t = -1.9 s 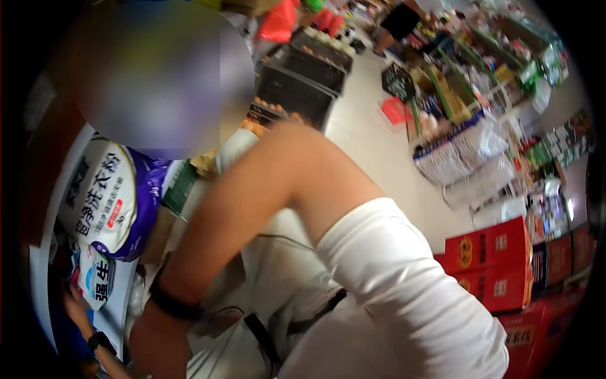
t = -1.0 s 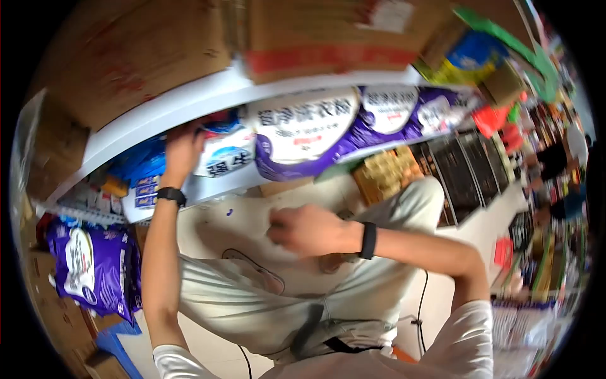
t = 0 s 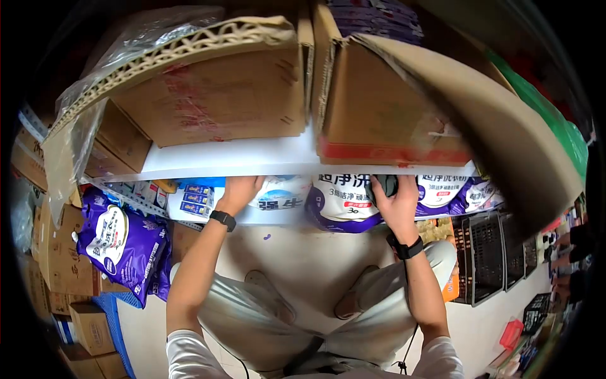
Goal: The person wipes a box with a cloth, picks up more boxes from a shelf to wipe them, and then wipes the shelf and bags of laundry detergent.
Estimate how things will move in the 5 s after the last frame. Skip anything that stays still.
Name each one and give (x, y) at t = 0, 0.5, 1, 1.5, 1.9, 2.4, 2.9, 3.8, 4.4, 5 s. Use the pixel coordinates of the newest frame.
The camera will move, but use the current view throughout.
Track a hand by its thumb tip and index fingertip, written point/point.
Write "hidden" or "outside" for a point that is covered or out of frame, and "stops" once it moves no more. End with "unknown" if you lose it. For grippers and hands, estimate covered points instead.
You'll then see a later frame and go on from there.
gray-green cloth: (384, 187) (409, 204) (406, 203) (406, 209) (399, 212) (392, 205) (389, 196) (388, 197) (381, 197) (380, 198)
left hand: (264, 172)/(262, 162) (264, 172)/(261, 166) (287, 180)/(280, 165) (352, 225)/(354, 183) (348, 222)/(355, 184) (343, 222)/(353, 186) (340, 227)/(352, 197) (338, 225)/(351, 199) stops
right hand: (376, 184)/(388, 169) (407, 193)/(414, 184) (403, 194)/(409, 184) (402, 197)/(409, 187) (395, 200)/(401, 190) (387, 197)/(397, 187) (385, 188)/(390, 177) (386, 188)/(392, 178) (377, 191)/(383, 181) (375, 190)/(385, 181)

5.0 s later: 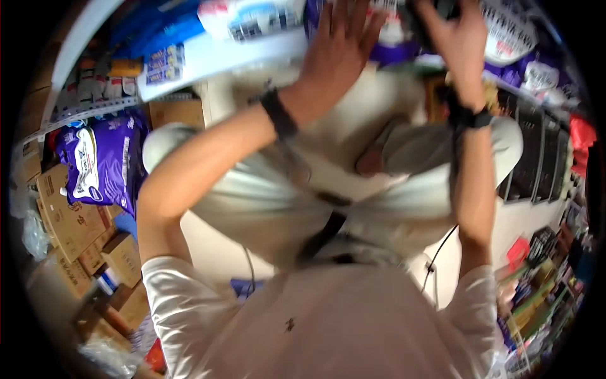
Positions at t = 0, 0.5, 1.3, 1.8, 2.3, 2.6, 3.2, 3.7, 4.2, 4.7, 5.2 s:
gray-green cloth: (426, 17) (430, 14) (431, 11) (428, 9) (428, 13) (425, 13) (441, 59) (491, 91) (485, 105) (491, 110) (495, 129)
left hand: (355, 48)/(377, 13) (362, 44)/(385, 11) (362, 44)/(382, 12) (364, 50)/(378, 19) (359, 53)/(379, 16) (360, 62)/(382, 23) (291, 82)/(278, 34) (132, 282)/(129, 266) (279, 220)/(279, 212) (289, 223)/(289, 219) (288, 216)/(290, 214)
right hand: (418, 2)/outside outside (423, 3)/outside (417, 5)/outside (419, 14)/outside (419, 19)/(429, 1) (452, 46)/(448, 22) (512, 71)/(512, 46) (508, 84)/(522, 54) (511, 90)/(508, 74) (512, 113)/(509, 97)

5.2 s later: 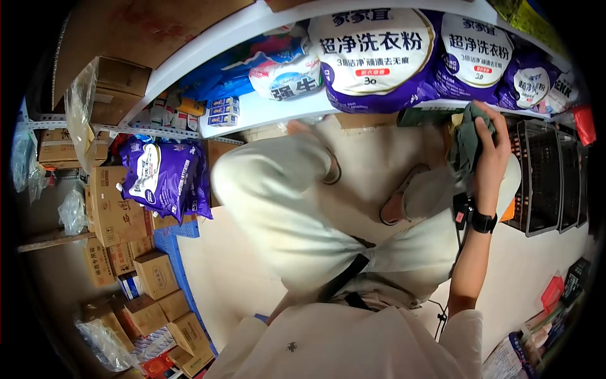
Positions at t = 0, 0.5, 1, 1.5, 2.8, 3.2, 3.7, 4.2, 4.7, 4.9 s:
gray-green cloth: (468, 138) (453, 136) (424, 105) (379, 103) (427, 75) (406, 69) (407, 68) (408, 68) (406, 64) (396, 68)
left hand: (314, 252)/(317, 251) (290, 224)/(294, 222) (179, 175)/(191, 164) (348, 141)/(342, 119) (382, 91)/(396, 66) (375, 93)/(390, 69) (370, 94)/(394, 69) (369, 93)/(388, 71) stops
right hand: (478, 118)/(475, 106) (452, 121)/(452, 107) (412, 93)/(407, 69) (382, 112)/(361, 71) (418, 67)/(426, 58) (399, 66)/(400, 54) (402, 70)/(399, 57) (401, 68)/(400, 56) (397, 66)/(398, 55) (390, 67)/(391, 58)

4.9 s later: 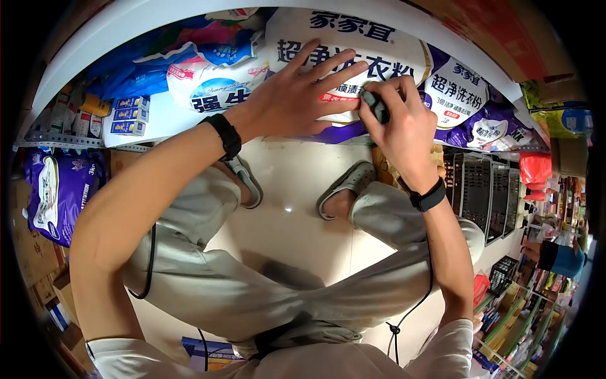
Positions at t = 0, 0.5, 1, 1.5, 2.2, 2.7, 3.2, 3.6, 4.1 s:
gray-green cloth: (375, 105) (378, 111) (428, 107) (396, 105) (381, 124) (390, 104) (399, 105) (392, 115) (413, 107)
right hand: (367, 103)/(374, 91) (370, 106)/(375, 96) (425, 98)/(428, 88) (388, 109)/(391, 95) (376, 124)/(380, 114) (383, 104)/(391, 93) (392, 103)/(399, 91) (384, 112)/(392, 102) (404, 103)/(415, 95)

